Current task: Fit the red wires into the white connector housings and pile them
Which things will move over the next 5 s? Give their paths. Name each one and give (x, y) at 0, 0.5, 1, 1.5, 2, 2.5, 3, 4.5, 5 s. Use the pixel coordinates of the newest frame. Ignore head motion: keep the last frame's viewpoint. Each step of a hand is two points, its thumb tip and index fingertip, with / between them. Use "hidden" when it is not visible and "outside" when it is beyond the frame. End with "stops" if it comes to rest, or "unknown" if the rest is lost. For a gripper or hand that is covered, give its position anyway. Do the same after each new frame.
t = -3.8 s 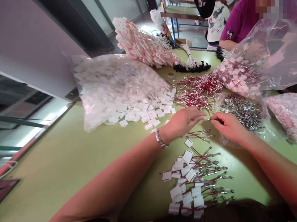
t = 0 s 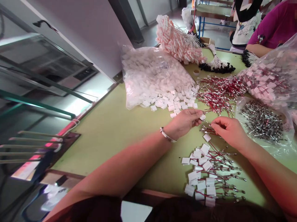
white connector housing: (202, 117) (207, 119) (208, 121) (209, 126) (209, 140) (209, 154) stops
white connector housing: hidden hidden hidden hidden hidden hidden (196, 117) (200, 141) (202, 141)
red wire with metal ends: (212, 125) (215, 125) (214, 127) (214, 129) (217, 140) (221, 153) stops
red wire with metal ends: hidden hidden hidden hidden hidden (215, 123) (213, 123) (210, 143) (214, 146)
left hand: (204, 114)/(205, 115) (207, 121)/(208, 118) (209, 121)/(207, 120) (212, 127)/(209, 126) (218, 151)/(213, 151) (184, 117)/(177, 120) (196, 120)/(196, 119) (198, 107)/(196, 105) (192, 110)/(199, 108)
right hand: (212, 125)/(212, 129) (212, 124)/(218, 131) (213, 127)/(218, 134) (213, 131)/(219, 137) (215, 131)/(217, 133) (215, 123)/(214, 127) (213, 125)/(215, 130) (207, 138)/(210, 143) (216, 123)/(216, 127)

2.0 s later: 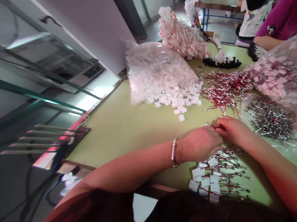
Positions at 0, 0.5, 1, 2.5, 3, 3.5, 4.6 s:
white connector housing: (213, 138) (212, 151) stops
white connector housing: hidden hidden (199, 114) (203, 139) stops
white connector housing: hidden hidden hidden hidden (198, 110) (201, 111) (209, 120)
red wire with metal ends: (221, 138) (225, 150) (225, 150) (225, 150) (225, 150) (225, 150) hidden
red wire with metal ends: hidden (218, 121) (217, 120) (213, 140) (217, 143) stops
left hand: (221, 149)/(216, 149) (187, 114)/(180, 117) (199, 117)/(199, 116) (202, 104)/(199, 102) (195, 107)/(202, 105) (204, 114)/(205, 111) (208, 122)/(212, 119)
right hand: (218, 128)/(220, 130) (218, 121)/(217, 124) (217, 122)/(218, 127) (210, 135)/(213, 140) (220, 121)/(219, 124) (219, 121)/(220, 125) (219, 125)/(221, 129)

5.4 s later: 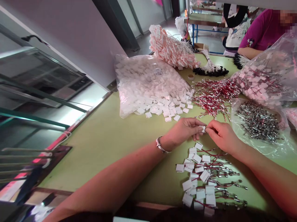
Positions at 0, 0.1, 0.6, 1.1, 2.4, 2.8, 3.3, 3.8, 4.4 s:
white connector housing: (203, 129) (203, 128) (202, 152) stops
white connector housing: hidden hidden hidden (181, 118) (198, 126) (202, 130) (195, 147) stops
white connector housing: hidden hidden hidden hidden (166, 119) (166, 119) (167, 119) (184, 123) (195, 122)
red wire with metal ends: (207, 129) (208, 128) (214, 155) (214, 155) (214, 155) (214, 155) hidden hidden hidden
red wire with metal ends: hidden hidden (209, 131) (209, 128) (208, 128) (207, 130) (209, 149) stops
red wire with metal ends: hidden hidden hidden hidden hidden hidden (204, 127) (210, 123) (208, 124)
left hand: (204, 129)/(206, 128) (205, 128)/(207, 128) (179, 116)/(176, 117) (181, 119)/(182, 116) (200, 123)/(199, 126) (204, 130)/(202, 130) (170, 119)/(161, 125) (182, 125)/(182, 121) (195, 127)/(193, 122)
right hand: (207, 130)/(208, 134) (207, 129)/(208, 133) (210, 133)/(209, 135) (211, 129)/(212, 131) (209, 131)/(210, 135) (208, 132)/(209, 137) (206, 134)/(206, 138) (213, 123)/(212, 125) (209, 126)/(208, 131)

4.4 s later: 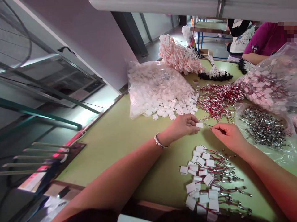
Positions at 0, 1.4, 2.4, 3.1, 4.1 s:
white connector housing: (200, 125) (199, 141) (199, 141) (199, 141) hidden
white connector housing: hidden hidden (198, 126) (203, 127) (206, 134)
red wire with metal ends: (212, 128) (210, 145) (210, 145) (210, 145) hidden
red wire with metal ends: hidden (211, 126) (209, 132) (210, 134) (210, 137)
left hand: (200, 130)/(197, 125) (184, 115)/(180, 117) (199, 122)/(198, 124) (203, 128)/(202, 125) (208, 135)/(205, 133)
right hand: (213, 130)/(212, 135) (209, 136)/(211, 141) (210, 134)/(212, 140) (210, 135)/(213, 142) (208, 138)/(212, 144)

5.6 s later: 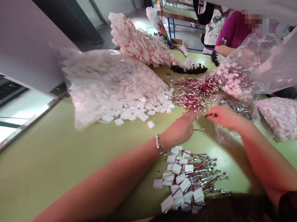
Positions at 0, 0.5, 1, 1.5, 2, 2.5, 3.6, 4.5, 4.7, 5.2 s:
red wire with metal ends: (197, 130) (198, 127) (196, 113) (202, 121) (202, 126) (198, 132) stops
red wire with metal ends: hidden hidden hidden hidden hidden hidden (201, 117) (203, 125) (204, 126) (199, 136)
small metal fuse: hidden hidden (220, 109) (206, 121) (204, 126) hidden (206, 137) stops
small metal fuse: hidden hidden hidden hidden hidden hidden (219, 107) (205, 125) (206, 126) (209, 134)
left hand: (193, 127)/(202, 114) (196, 124)/(196, 128) (199, 115)/(200, 118) (202, 123)/(202, 128) (199, 126)/(199, 127) (195, 126)/(194, 126) (200, 118)/(201, 121) (201, 128)/(200, 134) (202, 127)/(200, 133) (199, 115)/(201, 118)
right hand: (209, 119)/(207, 122) (225, 116)/(224, 117) (220, 114)/(219, 115) (208, 124)/(206, 126) (207, 127)/(206, 131) (212, 127)/(210, 129) (220, 109)/(216, 111) (204, 128)/(207, 130) (206, 127)/(208, 130) (225, 111)/(224, 111)

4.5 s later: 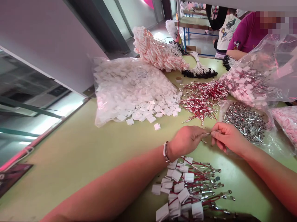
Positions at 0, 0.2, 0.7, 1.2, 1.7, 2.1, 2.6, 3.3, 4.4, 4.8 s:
red wire with metal ends: (206, 133) (207, 134) (200, 146) stops
red wire with metal ends: hidden hidden (203, 119) (199, 113) (206, 126) (207, 129) (199, 120) (205, 125) (206, 141) (206, 143)
small metal fuse: (209, 133) (210, 134) (213, 143) (213, 143) (213, 143) (213, 143) (213, 143) hidden hidden hidden
left hand: (206, 135)/(204, 142) (207, 134)/(205, 140) (204, 120)/(206, 124) (199, 114)/(202, 117) (206, 126)/(208, 132) (205, 127)/(205, 134) (200, 121)/(199, 128) (205, 126)/(204, 133) (208, 136)/(202, 142) (207, 125)/(203, 132)
right hand: (209, 135)/(211, 137) (211, 134)/(213, 137) (234, 118)/(232, 118) (231, 117)/(228, 118) (215, 128)/(214, 131) (212, 130)/(210, 134) (207, 130)/(209, 130) (210, 125)/(210, 130) (216, 122)/(218, 123) (220, 123)/(220, 126)

